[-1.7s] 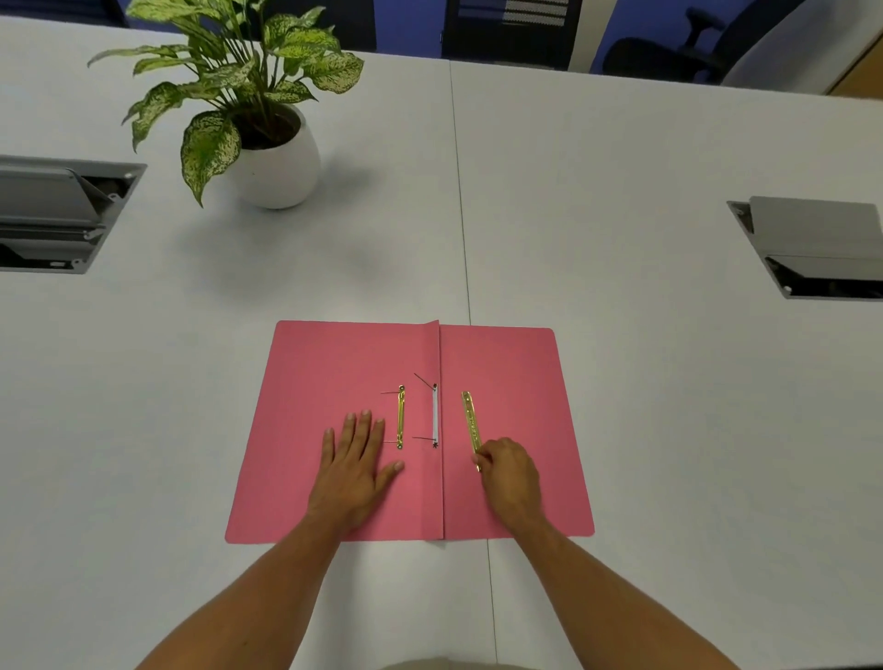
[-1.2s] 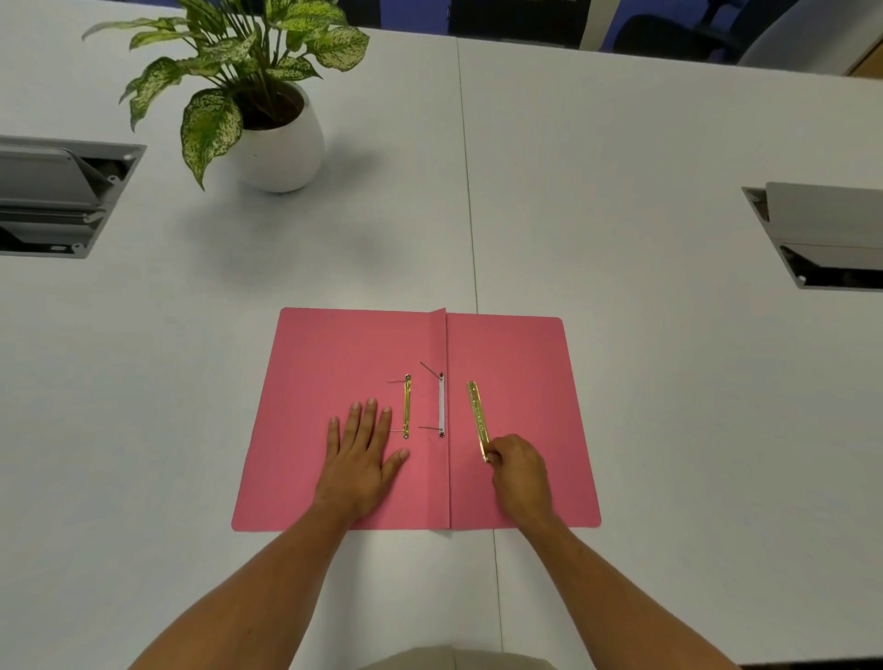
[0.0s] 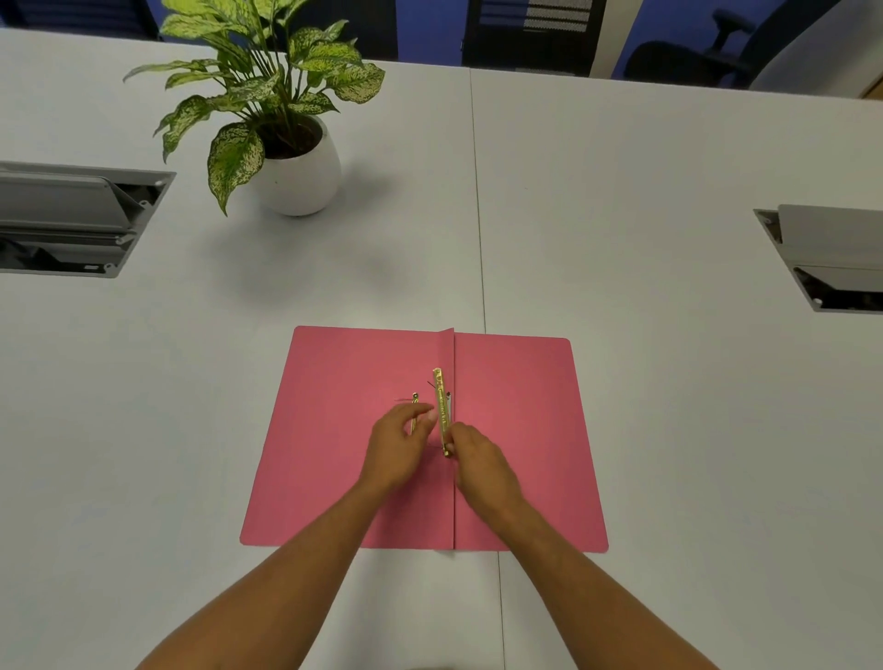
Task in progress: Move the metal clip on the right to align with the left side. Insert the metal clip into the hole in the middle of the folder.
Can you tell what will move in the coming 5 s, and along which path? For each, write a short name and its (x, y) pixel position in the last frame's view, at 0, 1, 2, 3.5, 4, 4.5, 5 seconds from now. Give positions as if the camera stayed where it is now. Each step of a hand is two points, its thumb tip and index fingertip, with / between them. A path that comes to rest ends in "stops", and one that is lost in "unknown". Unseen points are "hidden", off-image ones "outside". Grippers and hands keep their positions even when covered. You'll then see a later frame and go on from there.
gold metal clip bar: (443, 412) (421, 424) (434, 419) (449, 424) stops
left hand: (433, 415)/(436, 411) (422, 428)/(429, 438) (432, 425)/(437, 434) (449, 431)/(444, 434) stops
right hand: (459, 453)/(447, 443) (435, 451)/(424, 453) (450, 392)/(435, 377) (459, 424)/(458, 411) (460, 410)/(454, 400) (454, 384)/(443, 386) (449, 390)/(450, 386)

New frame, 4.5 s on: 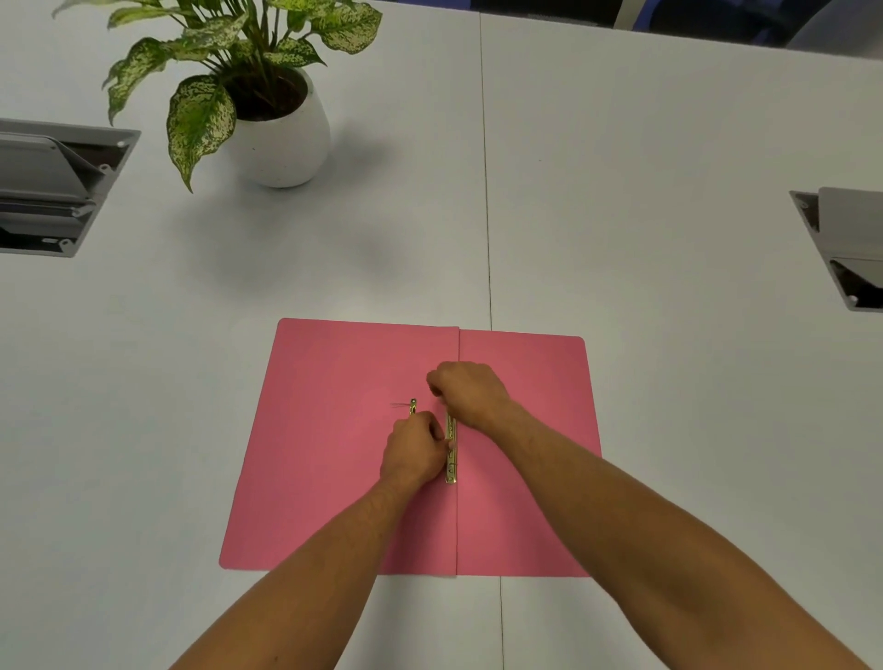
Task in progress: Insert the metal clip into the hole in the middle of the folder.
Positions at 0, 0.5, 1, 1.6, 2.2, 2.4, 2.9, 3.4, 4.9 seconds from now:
left hand: (447, 444)/(441, 444) (449, 443)/(442, 443) (449, 444)/(441, 443) (447, 443)/(440, 444) (446, 453)/(443, 453) (455, 467)/(443, 467) (441, 485)/(444, 480) (443, 483)/(449, 486) (449, 491)/(450, 493)
right hand: (456, 391)/(443, 392) (449, 396)/(451, 392) (452, 395)/(456, 391) (464, 404)/(452, 393) (448, 458)/(451, 416) (452, 450)/(448, 416) (448, 457)/(450, 418) (445, 465)/(450, 417) (445, 464)/(448, 418)

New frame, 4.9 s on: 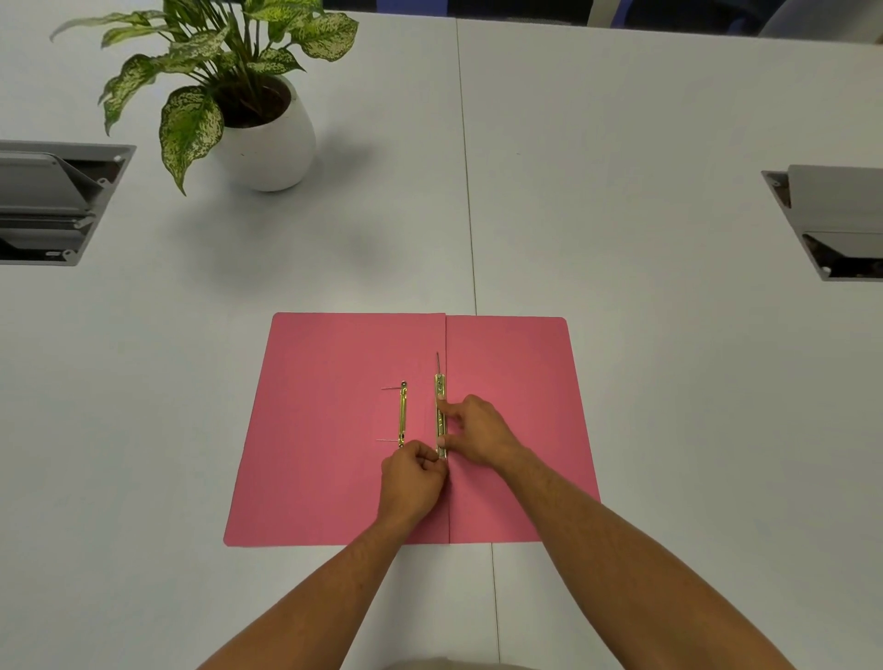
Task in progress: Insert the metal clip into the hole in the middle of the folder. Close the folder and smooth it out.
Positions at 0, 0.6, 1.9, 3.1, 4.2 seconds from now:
gold metal clip bar: (440, 417) (440, 417) (468, 405) hidden hidden
pink paper folder: (422, 427) (422, 427) (452, 418) (488, 388) (513, 392)
left hand: (440, 464)/(441, 466) (425, 460)/(434, 460) (337, 427)/(283, 407) (447, 336)/(449, 356) (442, 428)/(441, 415)
right hand: (436, 441)/(438, 398) (439, 432)/(441, 396) (475, 440)/(472, 407) (460, 400)/(445, 400) (590, 409)/(571, 416)

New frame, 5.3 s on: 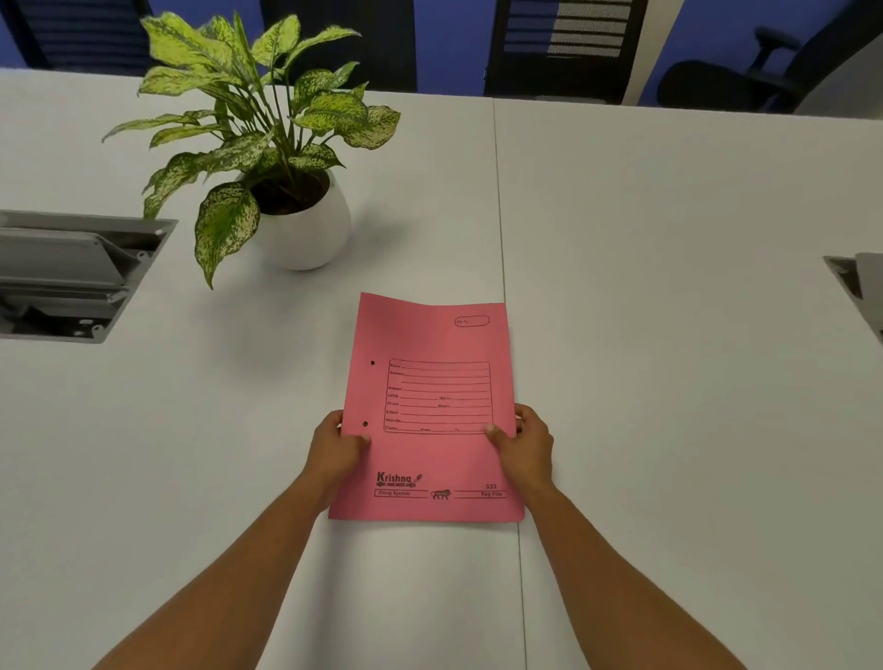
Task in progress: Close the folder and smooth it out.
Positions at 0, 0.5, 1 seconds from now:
pink paper folder: (432, 409) (419, 358) (418, 354)
left hand: (362, 436)/(361, 417) (358, 379)/(350, 363) (377, 406)/(357, 382)
right hand: (489, 425)/(504, 407) (468, 371)/(487, 350) (477, 399)/(498, 374)

